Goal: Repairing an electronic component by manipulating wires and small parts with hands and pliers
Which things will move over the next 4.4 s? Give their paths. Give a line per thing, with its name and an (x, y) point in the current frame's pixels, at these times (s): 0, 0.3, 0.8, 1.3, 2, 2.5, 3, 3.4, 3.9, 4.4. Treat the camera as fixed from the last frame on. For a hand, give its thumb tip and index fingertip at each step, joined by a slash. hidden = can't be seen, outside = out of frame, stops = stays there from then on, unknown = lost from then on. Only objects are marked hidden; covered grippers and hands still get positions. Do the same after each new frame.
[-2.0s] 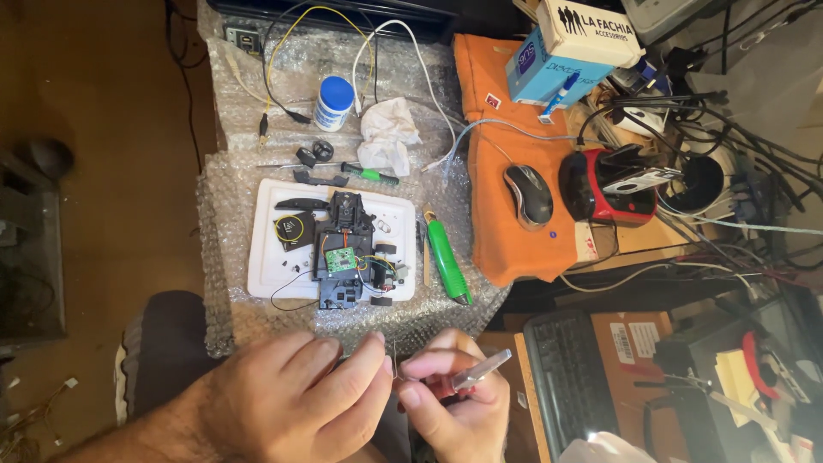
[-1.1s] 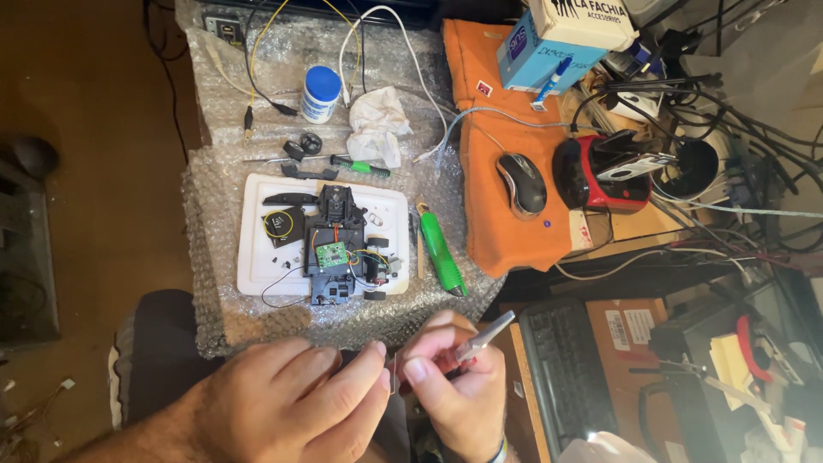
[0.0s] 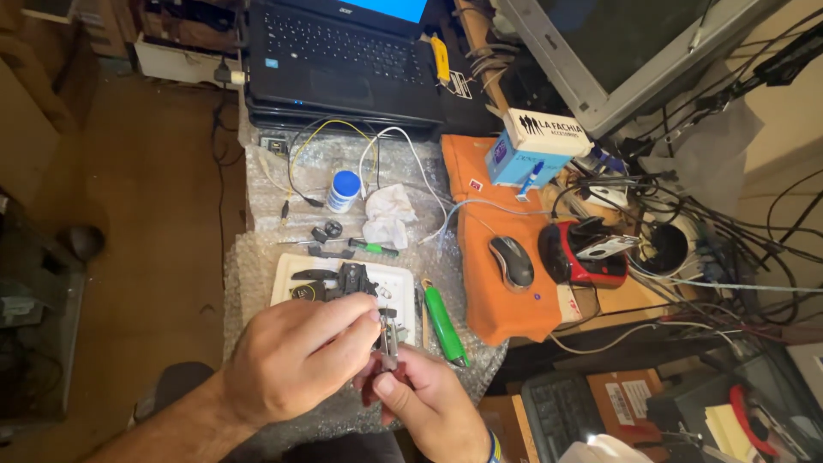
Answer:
red-handled needle-nose pliers: (390, 356) (389, 354) (393, 359) (384, 366) (395, 367) (398, 372) (395, 378) stops
short thin copper wire: (382, 322) (382, 320) (386, 323) (377, 332) (387, 349) (385, 355) (386, 357) (382, 360) (384, 358) (378, 357)
left hand: (370, 341)/(372, 321) (367, 335)/(372, 319) (378, 354)/(378, 326) (374, 335)/(367, 344) (377, 361)/(381, 359) (374, 362)/(384, 353) (374, 365)/(375, 369) (372, 358)/(375, 359) (375, 356)/(371, 357) (368, 356)/(363, 358)
right hand: (378, 380)/(364, 388) (375, 375)/(372, 387) (376, 386)/(373, 389) (370, 384)/(369, 391) (383, 387)/(378, 380) (384, 391)/(387, 380) (373, 391)/(387, 399) (379, 391)/(371, 390) (379, 390)/(375, 373) (374, 382)/(375, 376)

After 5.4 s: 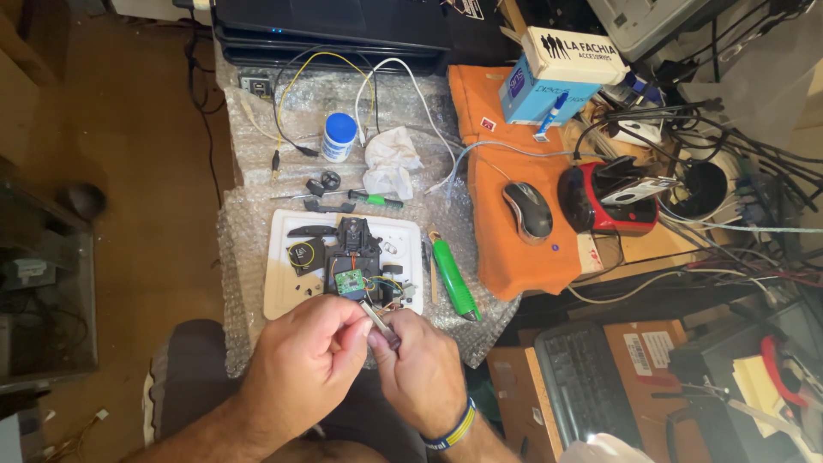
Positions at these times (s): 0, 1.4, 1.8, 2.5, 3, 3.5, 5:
red-handled needle-nose pliers: (387, 333) (403, 353) (401, 352) (403, 353) (404, 354) (405, 356) (398, 367)
short thin copper wire: (370, 318) (378, 335) (378, 334) (378, 337) (378, 338) (380, 339) (375, 346)
left hand: (360, 324)/(354, 331) (356, 338)/(358, 349) (356, 336)/(358, 347) (358, 338)/(359, 349) (358, 338)/(360, 349) (362, 341)/(361, 349) (364, 346)/(359, 357)
right hand: (372, 336)/(386, 333) (380, 355)/(381, 348) (380, 357)/(385, 346) (380, 357)/(386, 341) (381, 358)/(388, 342) (381, 357)/(393, 355) (380, 371)/(390, 364)

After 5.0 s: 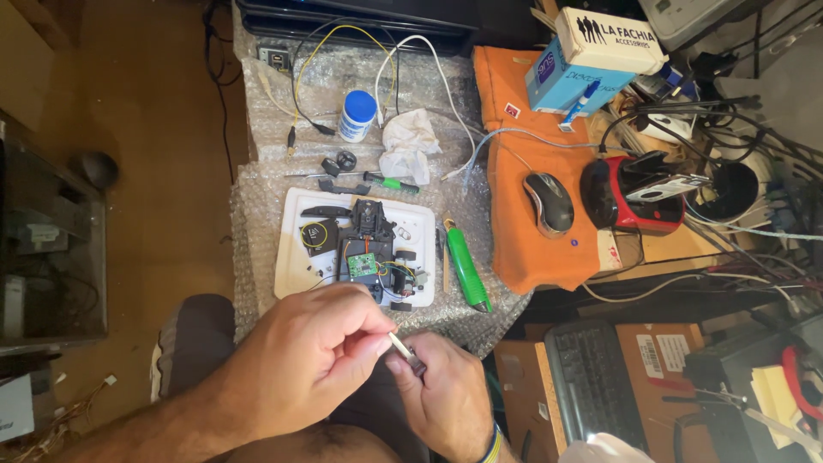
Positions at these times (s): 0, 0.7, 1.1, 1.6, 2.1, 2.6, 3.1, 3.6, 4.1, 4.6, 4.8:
red-handled needle-nose pliers: (410, 356) (417, 389) (415, 399) (412, 396) (416, 382) (419, 378) (418, 377) (423, 388) (425, 396) (426, 384) (421, 380)
short thin copper wire: (390, 334) (401, 350) (400, 361) (398, 357) (396, 359) (394, 362) (392, 364) (398, 370) (399, 367) (400, 364) (401, 359)
left hand: (380, 335)/(376, 346) (390, 369)/(388, 376) (388, 382)/(388, 388) (389, 401)/(388, 377) (395, 369)/(381, 373) (391, 365)/(387, 364) (397, 361)/(386, 365) (404, 388)/(403, 360) (411, 384)/(411, 380) (406, 392)/(415, 341) (385, 364)/(393, 349)
right hand: (392, 360)/(401, 352) (392, 397)/(400, 385) (390, 412)/(391, 392) (392, 403)/(399, 390) (399, 382)/(406, 373) (398, 378)/(410, 372) (400, 378)/(412, 371) (401, 395)/(398, 384) (400, 403)/(403, 395) (404, 397)/(406, 392) (406, 398)/(404, 402)

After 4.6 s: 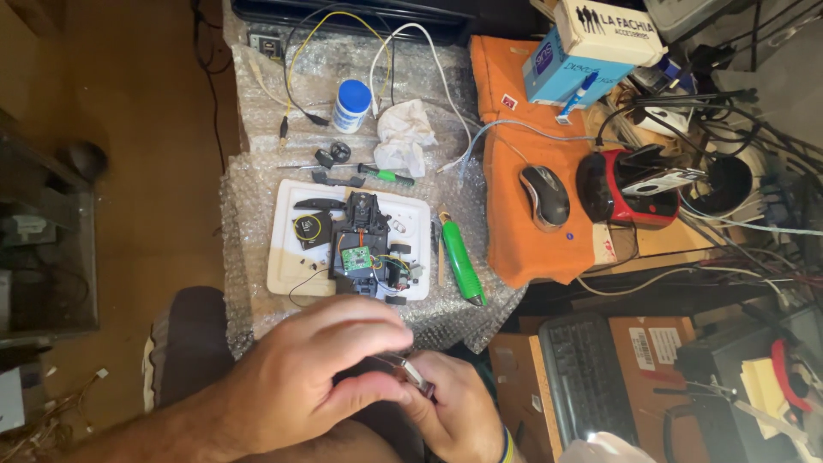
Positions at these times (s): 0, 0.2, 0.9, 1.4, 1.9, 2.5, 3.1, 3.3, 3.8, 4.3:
red-handled needle-nose pliers: (419, 381) (414, 377) (451, 372) (457, 351) (466, 345) (465, 251) (464, 212) (463, 210) (423, 127) (423, 127)
short thin copper wire: (393, 360) (394, 355) (369, 342) (393, 355) (396, 348) (349, 289) (314, 245) (319, 241) (376, 230) (390, 237)
left hand: (398, 390)/(408, 338) (378, 361)/(386, 346) (367, 354)/(360, 353) (392, 365)/(378, 366) (379, 355)/(369, 362) (364, 285)/(361, 295) (312, 244)/(310, 251) (318, 241)/(315, 246) (367, 230)/(370, 233) (381, 228)/(380, 238)
right hand: (397, 394)/(399, 387) (399, 395)/(398, 398) (401, 376)/(397, 363) (402, 357)/(400, 352) (414, 345)/(413, 342) (464, 279)/(458, 262) (472, 234)/(476, 216) (471, 231)/(476, 217) (396, 257)/(397, 235) (403, 253)/(402, 249)

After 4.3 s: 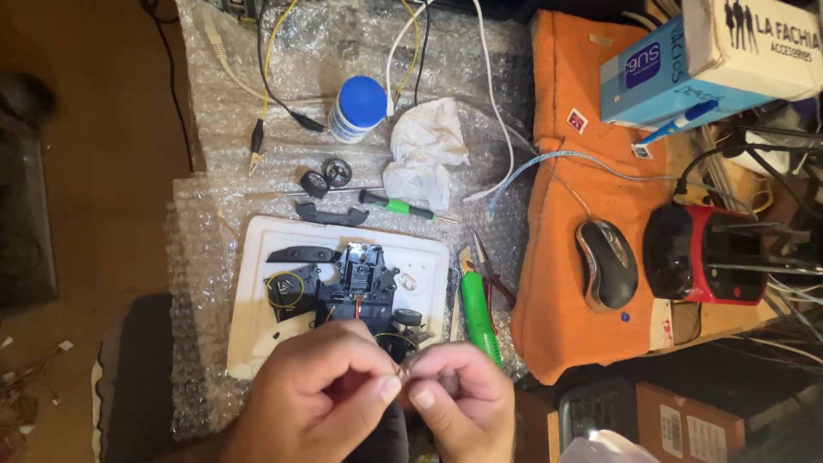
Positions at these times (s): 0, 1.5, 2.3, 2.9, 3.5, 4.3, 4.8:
short thin copper wire: (403, 372) (405, 243) (395, 246) (417, 275) (424, 285) (410, 287) (406, 289)
black toy car chassis with circuit board: (360, 305) (362, 317) (367, 317) (377, 319) (387, 314) (391, 323) (393, 329)
left hand: (392, 377)/(388, 390) (361, 289)/(344, 225) (363, 278)/(359, 218) (385, 294)/(383, 239) (383, 300)/(379, 269) (388, 318)/(388, 283) (389, 322)/(387, 286)
right hand: (418, 391)/(416, 371) (422, 250)/(416, 241) (414, 244)/(406, 232) (431, 276)/(424, 263) (440, 291)/(432, 275) (419, 284)/(414, 282) (410, 278)/(399, 276)

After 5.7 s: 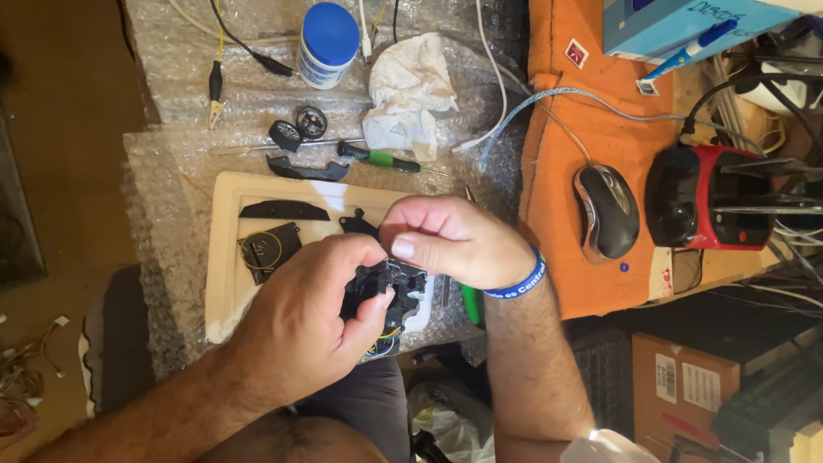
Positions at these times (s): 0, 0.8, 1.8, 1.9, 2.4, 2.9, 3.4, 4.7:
short thin copper wire: (391, 257) (386, 258) (387, 265) (387, 265) (385, 264) (385, 275) (387, 292) (384, 275)
left hand: (380, 295)/(377, 256) (374, 295)/(373, 260) (370, 301)/(373, 261) (370, 300)/(370, 262) (371, 298)/(371, 260) (372, 308)/(374, 269) (381, 307)/(373, 285) (371, 305)/(372, 268)
right hand: (394, 248)/(397, 257) (391, 252)/(405, 262) (388, 259)/(410, 273) (389, 259)/(409, 273) (388, 257)/(407, 268) (386, 269)/(416, 275) (391, 284)/(414, 283) (388, 267)/(410, 269)

